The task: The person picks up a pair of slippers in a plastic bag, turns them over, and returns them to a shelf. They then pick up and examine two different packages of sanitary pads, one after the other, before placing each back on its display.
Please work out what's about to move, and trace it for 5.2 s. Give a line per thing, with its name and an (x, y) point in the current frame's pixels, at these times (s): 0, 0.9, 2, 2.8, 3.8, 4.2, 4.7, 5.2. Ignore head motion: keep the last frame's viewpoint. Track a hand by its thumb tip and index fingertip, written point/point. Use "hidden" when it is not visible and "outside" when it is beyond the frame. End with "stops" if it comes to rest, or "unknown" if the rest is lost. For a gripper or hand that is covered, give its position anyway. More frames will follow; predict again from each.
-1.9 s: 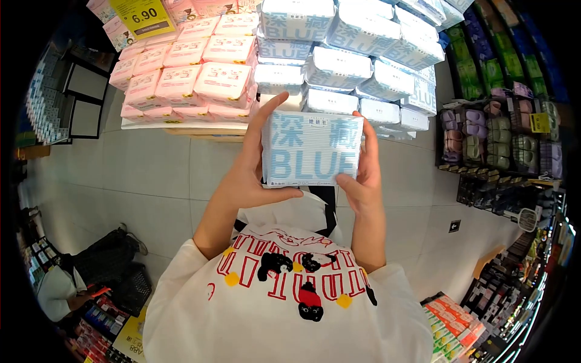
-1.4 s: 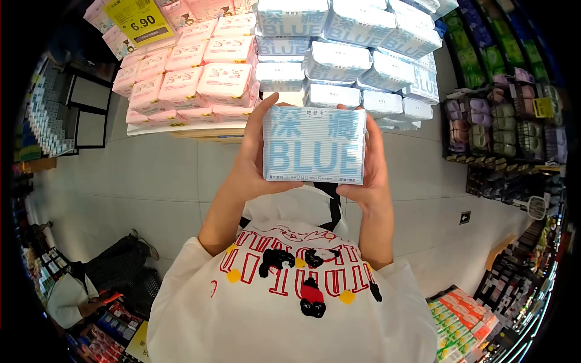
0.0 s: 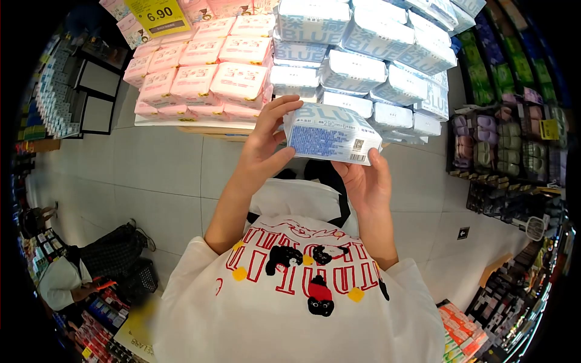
blue and white sanitary pad package: (330, 133) (351, 108) (325, 146) (323, 148) (326, 144) (332, 142) (326, 142) (325, 144)
left hand: (292, 151)/(300, 102) (318, 117)/(322, 79) (293, 162)/(308, 112) (282, 125)/(296, 97) (281, 132)/(294, 122) (285, 134)/(300, 128) (283, 131)/(300, 118) (281, 135)/(299, 124)
right hand: (375, 146)/(357, 124) (385, 119)/(366, 110) (340, 187)/(373, 120) (328, 186)/(358, 165) (337, 176)/(364, 138) (341, 173)/(366, 138) (339, 171)/(365, 137) (337, 171)/(363, 137)

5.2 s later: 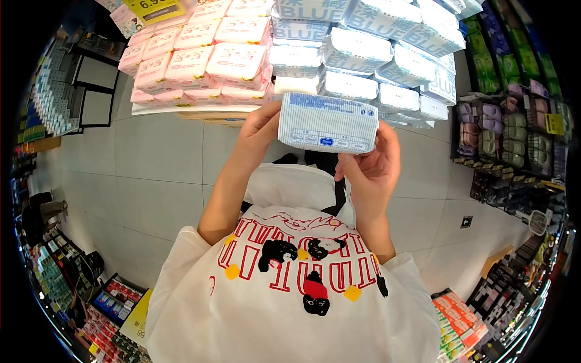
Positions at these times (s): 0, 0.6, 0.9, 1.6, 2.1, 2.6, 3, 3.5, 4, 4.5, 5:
blue and white sanitary pad package: (328, 123) (322, 127) (318, 125) (317, 122) (313, 121) (311, 129) (315, 129) (321, 134) (319, 143) (314, 135) (287, 140)
left hand: (280, 114)/(299, 102) (284, 123)/(300, 107) (317, 163)/(323, 116) (318, 161)/(320, 122) (320, 155)/(317, 117) (313, 157)/(308, 115) (295, 157)/(280, 90) (292, 153)/(273, 88) (294, 169)/(276, 104) (292, 134)/(283, 105) (274, 117)/(310, 120)
right hand: (341, 153)/(369, 116) (340, 156)/(367, 120) (326, 156)/(348, 119) (320, 156)/(373, 98) (317, 155)/(367, 94) (318, 164)/(370, 107) (325, 156)/(371, 108) (329, 177)/(391, 115) (327, 175)/(372, 120) (318, 151)/(334, 121) (300, 149)/(318, 102)

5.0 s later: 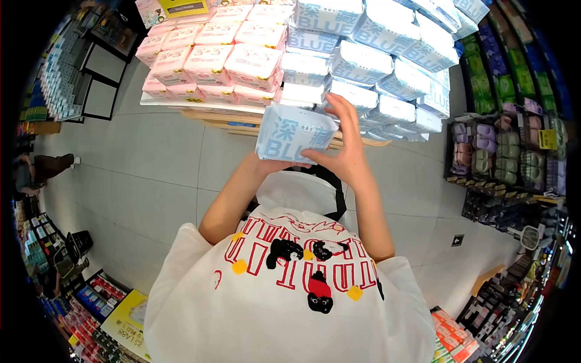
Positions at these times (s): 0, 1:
blue and white sanitary pad package: (295, 134) (300, 91)
left hand: (284, 114)/(316, 120) (274, 82)/(285, 71)
right hand: (308, 141)/(328, 100) (318, 101)/(315, 74)

